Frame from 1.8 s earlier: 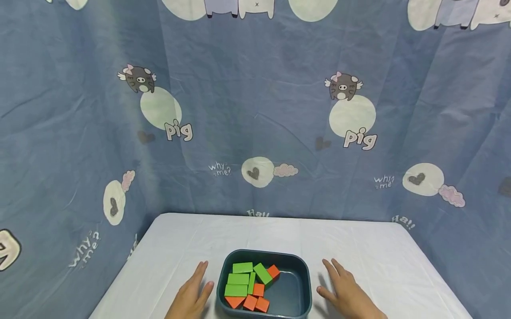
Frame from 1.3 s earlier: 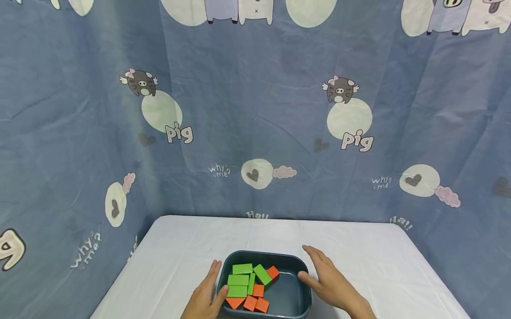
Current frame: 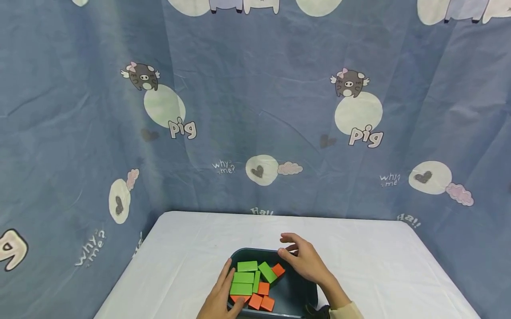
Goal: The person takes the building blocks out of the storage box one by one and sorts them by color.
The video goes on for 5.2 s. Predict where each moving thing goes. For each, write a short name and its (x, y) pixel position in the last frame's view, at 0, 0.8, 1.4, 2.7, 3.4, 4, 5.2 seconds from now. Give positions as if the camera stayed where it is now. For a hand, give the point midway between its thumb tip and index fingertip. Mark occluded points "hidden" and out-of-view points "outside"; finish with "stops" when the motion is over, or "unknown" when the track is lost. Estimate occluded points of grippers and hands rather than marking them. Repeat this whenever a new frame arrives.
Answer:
orange cube block: (278, 270) (278, 270) (279, 270) (281, 272) (283, 260) (301, 246) (330, 253)
right hand: (270, 241) (265, 253) (267, 267) (270, 275) (271, 263) (289, 247) (318, 253)

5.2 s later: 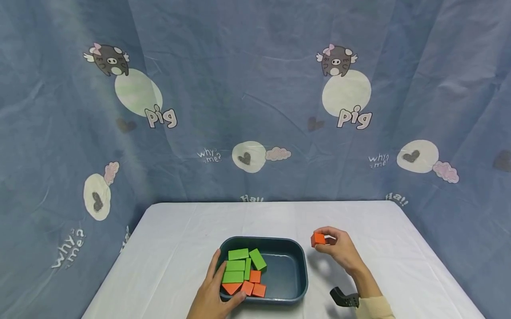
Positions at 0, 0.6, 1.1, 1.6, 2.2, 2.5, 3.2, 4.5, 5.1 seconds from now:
orange cube block: (318, 239) (318, 247) (315, 249) stops
right hand: (306, 240) (307, 247) (304, 249) (304, 252) (304, 248) (307, 244) (300, 230) (259, 222) (245, 237)

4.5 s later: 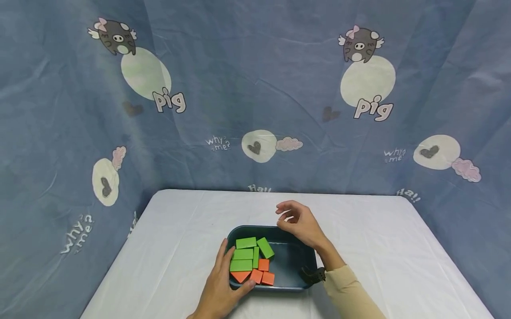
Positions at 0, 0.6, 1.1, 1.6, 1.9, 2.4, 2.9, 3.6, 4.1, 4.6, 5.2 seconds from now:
thick green rectangular block: (265, 248) (265, 248) (265, 248) (265, 249) (267, 251) (270, 253) (271, 249) (280, 233) (303, 226) (320, 232) (327, 254)
right hand: (269, 215) (255, 230) (253, 239) (254, 245) (258, 249) (261, 255) (262, 250) (269, 234) (292, 226) (308, 232) (315, 254)

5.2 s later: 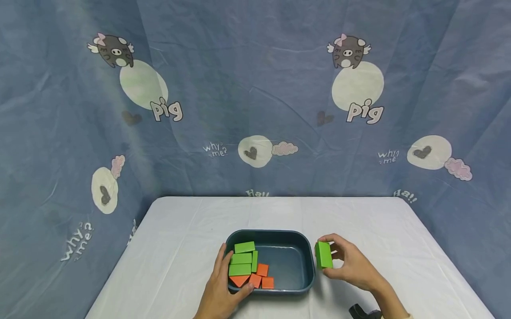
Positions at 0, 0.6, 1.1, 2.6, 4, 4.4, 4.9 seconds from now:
thick green rectangular block: (323, 255) (326, 291) (326, 300) (319, 300) stops
right hand: (311, 256) (312, 288) (312, 295) (314, 260) (266, 235) (255, 235) (247, 236)

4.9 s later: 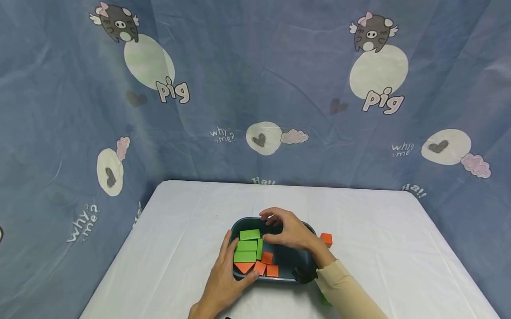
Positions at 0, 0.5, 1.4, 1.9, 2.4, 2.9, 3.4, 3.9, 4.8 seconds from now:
thin green rectangular block: (259, 249) (259, 249) (262, 250) (263, 252) (264, 252) (263, 248) (274, 237) (309, 236) (350, 258)
right hand: (254, 226) (252, 233) (255, 245) (260, 248) (257, 248) (259, 245) (269, 237) (305, 235) (344, 258)

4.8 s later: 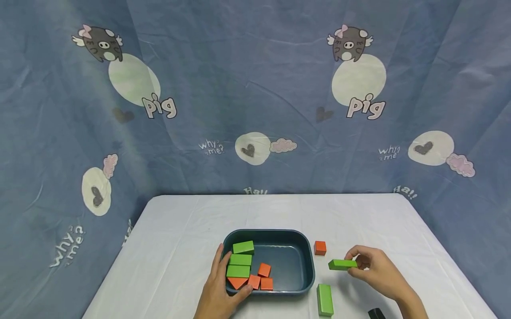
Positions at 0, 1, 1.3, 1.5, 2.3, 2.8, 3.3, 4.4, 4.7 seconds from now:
thin green rectangular block: (343, 264) (351, 284) (352, 286) (351, 287) (352, 289) stops
right hand: (337, 264) (346, 285) (346, 286) (346, 288) (345, 288) (346, 276) (337, 254) (299, 226) (288, 222)

